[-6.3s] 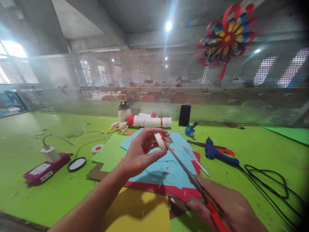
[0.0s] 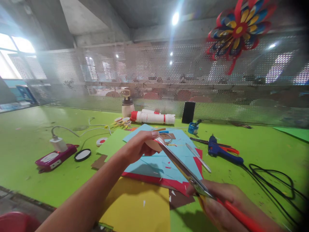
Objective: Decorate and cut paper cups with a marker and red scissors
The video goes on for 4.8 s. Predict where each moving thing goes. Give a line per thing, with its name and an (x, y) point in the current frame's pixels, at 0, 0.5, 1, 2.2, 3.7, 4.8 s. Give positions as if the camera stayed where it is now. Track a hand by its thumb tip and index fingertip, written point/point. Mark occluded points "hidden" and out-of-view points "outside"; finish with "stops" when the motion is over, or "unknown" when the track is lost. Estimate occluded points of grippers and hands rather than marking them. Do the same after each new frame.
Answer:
white paper cup base: (155, 144) (154, 137) (158, 133) (158, 134) (160, 134) (157, 131)
large red-handled scissors: (201, 189) (197, 194) (201, 182) (200, 175) (202, 178) (198, 175)
left hand: (161, 134)/(162, 146) (154, 130)/(166, 136) (158, 141)/(164, 126) (169, 142)/(163, 122) (168, 143)/(164, 123) (165, 138)/(157, 123)
right hand: (205, 199)/(189, 204) (194, 218)/(191, 213) (199, 200)/(185, 186) (193, 184)/(194, 166) (198, 183)/(196, 166) (202, 179)/(194, 163)

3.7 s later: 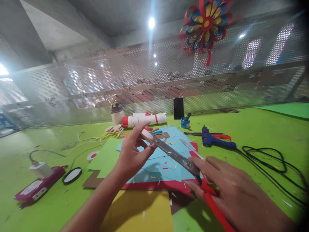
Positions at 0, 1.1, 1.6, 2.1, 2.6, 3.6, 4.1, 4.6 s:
left hand: (157, 143)/(151, 124) (154, 140)/(144, 126) (155, 141)/(150, 123) (153, 142)/(152, 122) (156, 143)/(155, 122) stops
right hand: (192, 180)/(189, 162) (197, 174)/(186, 159) (197, 176)/(190, 161) (200, 175)/(191, 159) (203, 176)/(191, 160) (211, 175)/(192, 161) (205, 172)/(193, 161) (203, 176)/(193, 165)

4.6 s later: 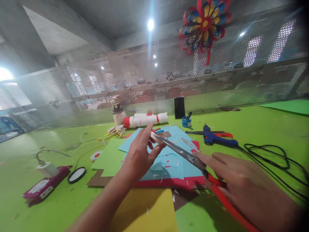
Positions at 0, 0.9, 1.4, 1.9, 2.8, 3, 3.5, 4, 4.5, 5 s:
white paper cup base: (154, 137) (155, 137) (155, 138) (155, 137) (155, 137) (156, 137) (150, 141) (153, 144) (156, 149) (159, 150)
large red-handled scissors: (202, 166) (202, 165) (204, 160) (207, 155) (200, 160) (201, 160) (206, 156) (210, 151) (212, 158) (211, 160)
left hand: (160, 143)/(157, 123) (161, 143)/(157, 124) (159, 143)/(157, 125) (163, 144)/(155, 130) (162, 141)/(154, 133) (162, 141)/(159, 133) (144, 131)/(161, 137) (142, 128)/(165, 142) (148, 131)/(169, 151) (151, 134)/(170, 147)

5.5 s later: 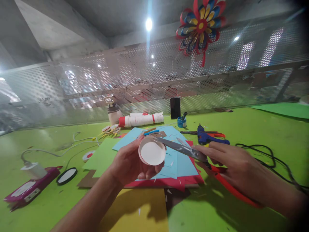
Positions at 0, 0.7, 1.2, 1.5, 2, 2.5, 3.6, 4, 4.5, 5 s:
white paper cup base: (152, 151) (151, 151) (151, 150) (151, 150) (151, 150) (151, 149) (151, 149) (154, 151) (157, 143) (152, 136)
large red-handled scissors: (204, 159) (204, 160) (204, 159) (204, 159) (203, 159) (204, 159) (204, 157) (208, 151) (208, 155) (201, 163)
left hand: (144, 133)/(164, 149) (143, 133)/(164, 151) (145, 134)/(163, 148) (146, 134)/(164, 149) (145, 135)/(164, 149) (145, 134)/(164, 151) (143, 132)/(163, 148) (147, 138)/(164, 145) (160, 149)/(160, 133) (159, 145)/(154, 127)
right hand: (210, 161)/(193, 149) (213, 162)/(194, 151) (213, 161)/(194, 150) (214, 163)/(194, 151) (211, 162)/(193, 150) (213, 162)/(194, 151) (213, 158)/(195, 146) (206, 154)/(196, 145) (205, 159)/(193, 147) (198, 171)/(187, 159)

